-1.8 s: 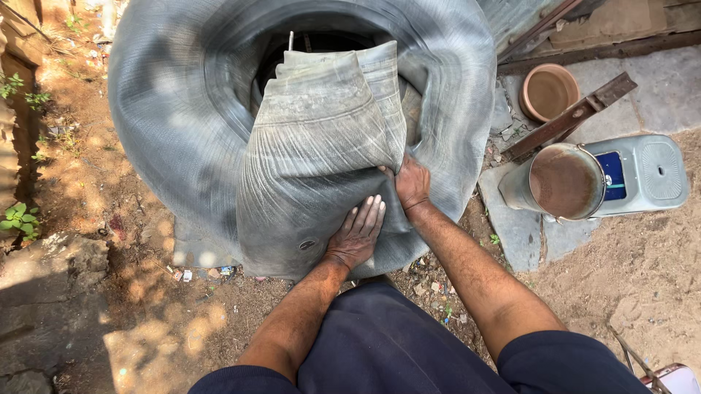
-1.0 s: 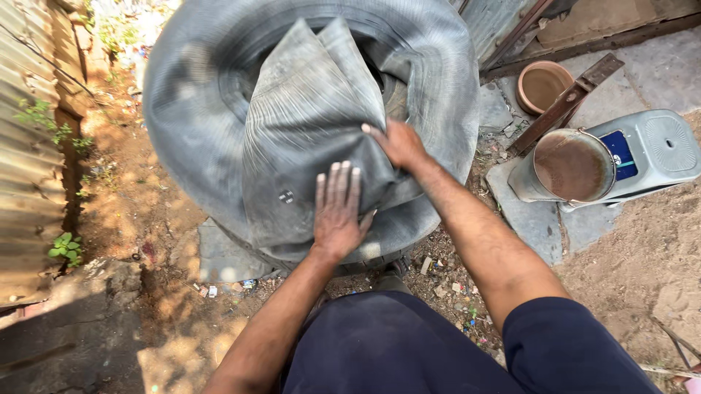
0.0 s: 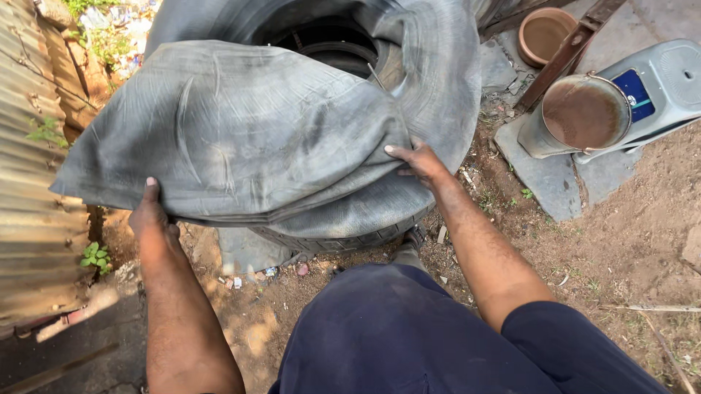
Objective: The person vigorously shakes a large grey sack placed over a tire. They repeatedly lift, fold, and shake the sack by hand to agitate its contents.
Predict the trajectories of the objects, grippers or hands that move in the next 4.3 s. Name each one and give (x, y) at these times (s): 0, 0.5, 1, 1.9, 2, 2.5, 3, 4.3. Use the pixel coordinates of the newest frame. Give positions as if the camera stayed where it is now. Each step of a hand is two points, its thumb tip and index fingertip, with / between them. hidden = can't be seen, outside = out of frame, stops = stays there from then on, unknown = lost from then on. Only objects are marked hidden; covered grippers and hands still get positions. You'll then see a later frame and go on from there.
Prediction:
folded grey rubber inner tube (sack): (235, 134) (255, 88) (300, 132) (322, 127) (328, 124) (322, 108) (321, 129) (318, 126)
left hand: (155, 182)/(152, 189) (93, 152)/(104, 146) (208, 194)/(216, 201) (289, 45)/(296, 72) (290, 39)/(296, 65) (348, 86)/(331, 102) (345, 192)/(356, 200) (445, 166)/(441, 148)
right hand: (389, 147)/(397, 139) (476, 35)/(476, 9) (448, 154)/(464, 143) (438, 159)/(467, 124) (430, 155)/(447, 122) (484, 107)/(488, 113) (484, 145)/(481, 145) (486, 157)/(484, 129)

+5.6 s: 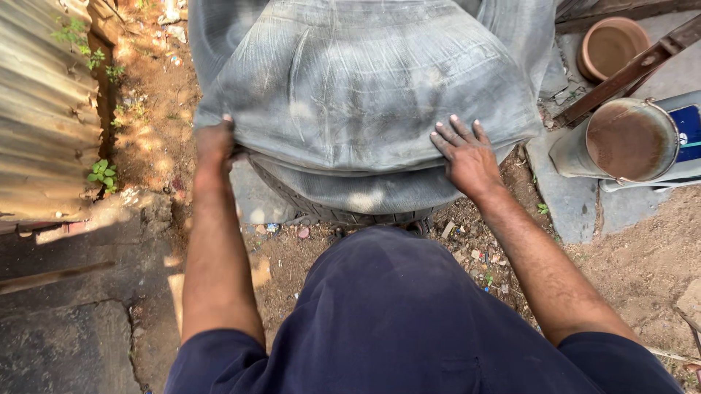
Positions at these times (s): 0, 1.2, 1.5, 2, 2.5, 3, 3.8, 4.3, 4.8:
folded grey rubber inner tube (sack): (367, 88) (362, 92) (369, 78) (367, 86) (370, 83) (397, 83) (375, 82) (354, 79) (358, 73)
left hand: (229, 110)/(238, 123) (306, 138)/(312, 155) (269, 110)/(277, 110) (263, 131)/(276, 134) (354, 113)/(346, 139) (348, 27)/(348, 31) (381, 113)/(379, 129) (459, 168)/(478, 136) (447, 108)/(455, 95)
right hand: (441, 154)/(429, 133) (461, 159)/(447, 145) (505, 135)/(470, 167) (473, 143)/(460, 134) (486, 163)/(463, 169) (502, 157)/(513, 128) (525, 144)/(532, 139) (517, 137)/(518, 131) (510, 115)/(513, 120)

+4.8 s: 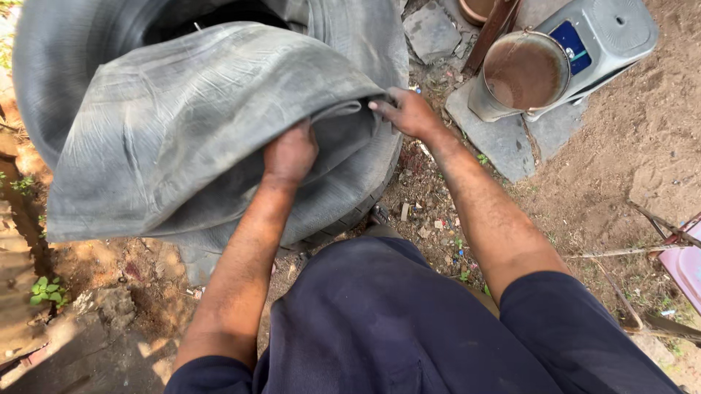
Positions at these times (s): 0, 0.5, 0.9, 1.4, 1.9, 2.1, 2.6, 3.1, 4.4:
folded grey rubber inner tube (sack): (208, 129) (217, 131) (210, 129) (210, 132) (208, 134) (207, 140) (216, 123) (213, 125) (238, 141)
left hand: (309, 126)/(311, 111) (338, 159)/(346, 132) (349, 159)/(343, 128) (345, 141)/(320, 122) (339, 133)/(325, 123) (336, 133)/(324, 121) (334, 123)/(321, 110) (334, 120)/(325, 107) (221, 233)/(225, 227)
right hand: (372, 108)/(380, 109) (376, 73)/(381, 87) (379, 95)/(386, 104) (373, 94)/(380, 99) (372, 104)/(384, 107) (379, 93)/(383, 86) (390, 92)/(391, 92) (397, 104)/(397, 111) (350, 132)/(340, 145)

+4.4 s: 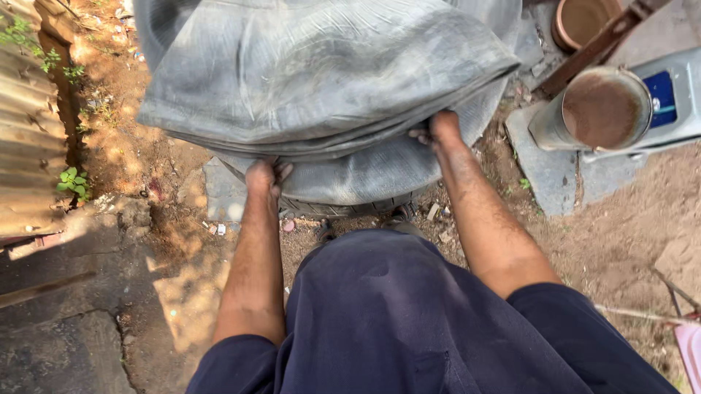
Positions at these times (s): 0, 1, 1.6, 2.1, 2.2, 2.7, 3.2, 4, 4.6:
folded grey rubber inner tube (sack): (323, 71) (320, 62) (314, 63) (314, 53) (312, 56) (318, 50) (313, 56) (312, 50) (305, 45)
left hand: (272, 157)/(276, 154) (267, 140)/(264, 139) (274, 148)/(278, 151) (278, 144)/(279, 146) (277, 143)/(278, 145) (264, 145)/(261, 144) (262, 142)/(260, 143) (207, 121)/(221, 136) (217, 82)/(222, 102)
right hand: (436, 99)/(419, 110) (400, 115)/(395, 123) (406, 129)/(399, 146) (495, 77)/(493, 91) (497, 66)/(496, 76) (489, 94)/(484, 103) (500, 77)/(505, 72) (495, 81)/(495, 53) (371, 84)/(370, 128)

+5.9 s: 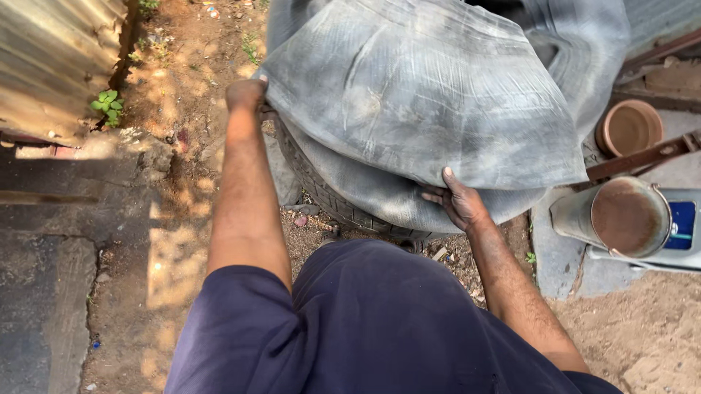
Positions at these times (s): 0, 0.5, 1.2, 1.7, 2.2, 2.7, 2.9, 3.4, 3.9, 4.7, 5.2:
folded grey rubber inner tube (sack): (422, 96) (418, 89) (434, 96) (431, 86) (411, 80) (408, 81) (407, 81) (427, 89) (423, 86) (433, 63) (432, 65)
left hand: (263, 76)/(266, 83) (244, 84)/(257, 82) (260, 26)/(272, 38) (286, 100)/(273, 70) (328, 112)/(330, 104) (289, 113)/(285, 105) (328, 131)/(306, 80) (316, 112)/(311, 64) (287, 15)/(279, 5) (285, 5)/outside (296, 5)/(285, 1)
right hand: (447, 169)/(431, 170) (460, 173)/(442, 174) (366, 155)/(391, 108) (488, 93)/(484, 90) (496, 112)/(491, 108) (490, 117)/(488, 104) (483, 109)/(480, 91) (433, 72)/(431, 59) (421, 82)/(424, 66) (391, 1)/outside outside

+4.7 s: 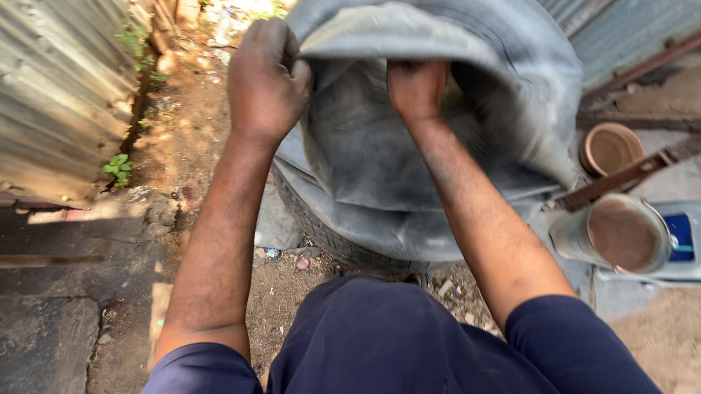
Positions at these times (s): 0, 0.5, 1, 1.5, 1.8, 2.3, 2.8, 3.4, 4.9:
folded grey rubber inner tube (sack): (422, 104) (421, 106) (408, 114) (404, 118) (395, 118) (412, 106) (412, 115) (403, 129) (378, 131)
left hand: (293, 65)/(286, 59) (304, 64)/(295, 62) (289, 60)/(231, 19) (279, 106)/(283, 70) (265, 12)/(266, 16) (298, 77)/(302, 67) (283, 95)/(292, 69) (316, 189)/(325, 142) (218, 151)/(234, 162)
right hand: (380, 55)/(390, 48) (372, 50)/(389, 39) (326, 70)/(342, 45) (353, 169)/(343, 152) (376, 214)/(369, 193) (307, 102)/(321, 84) (310, 84)/(321, 71) (357, 88)/(366, 73) (566, 198)/(539, 212)

